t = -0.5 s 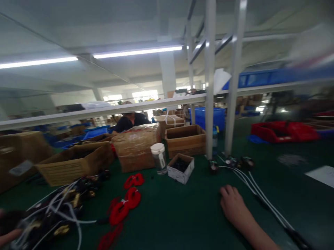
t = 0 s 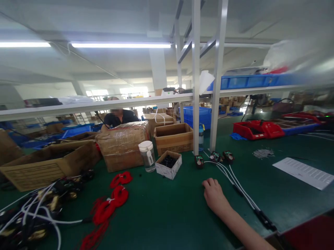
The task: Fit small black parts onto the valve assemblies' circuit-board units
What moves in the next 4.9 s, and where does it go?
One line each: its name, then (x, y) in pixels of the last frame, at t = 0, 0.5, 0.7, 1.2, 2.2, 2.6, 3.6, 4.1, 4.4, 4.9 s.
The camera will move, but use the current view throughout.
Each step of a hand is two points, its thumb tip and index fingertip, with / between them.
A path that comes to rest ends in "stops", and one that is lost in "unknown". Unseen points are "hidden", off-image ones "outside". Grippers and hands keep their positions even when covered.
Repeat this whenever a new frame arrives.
black valve assembly with white cable: hidden (122, 214) (141, 214) (164, 209) (160, 210) (159, 211) (159, 212) (159, 213) (158, 211) (158, 211)
short thin red wire: hidden hidden hidden hidden hidden hidden (86, 239) (74, 214) (91, 209) (146, 215)
right hand: (208, 190)/(202, 187) (157, 233)/(148, 243) (187, 206)/(185, 232) (192, 196)/(192, 198) (175, 216)/(164, 196) (176, 214)/(168, 195) (178, 208)/(173, 193) (177, 208)/(172, 194) (177, 197)/(172, 192) (151, 212)/(143, 218)

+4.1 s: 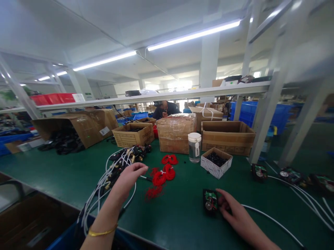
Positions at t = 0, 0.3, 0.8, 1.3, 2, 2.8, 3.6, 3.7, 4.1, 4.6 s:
short thin red wire: (148, 169) (160, 171) (200, 196) (205, 206) (212, 198) (216, 212) (215, 208) (213, 212) (213, 211) (215, 216)
left hand: (148, 167)/(148, 170) (161, 168)/(160, 171) (198, 193)/(196, 195) (193, 193)/(197, 197) (192, 198)/(216, 208) (192, 197)/(213, 205) (199, 192)/(216, 202) (202, 193)/(220, 204) (203, 193)/(214, 205) (213, 218)/(213, 220)
right hand: (223, 207)/(216, 191) (225, 197)/(219, 188) (205, 197)/(195, 197) (206, 207)/(204, 205) (217, 197)/(210, 196) (221, 214)/(220, 215) (219, 208)/(216, 214) (218, 214)/(216, 221) (222, 216)/(221, 216) (221, 218)/(220, 221)

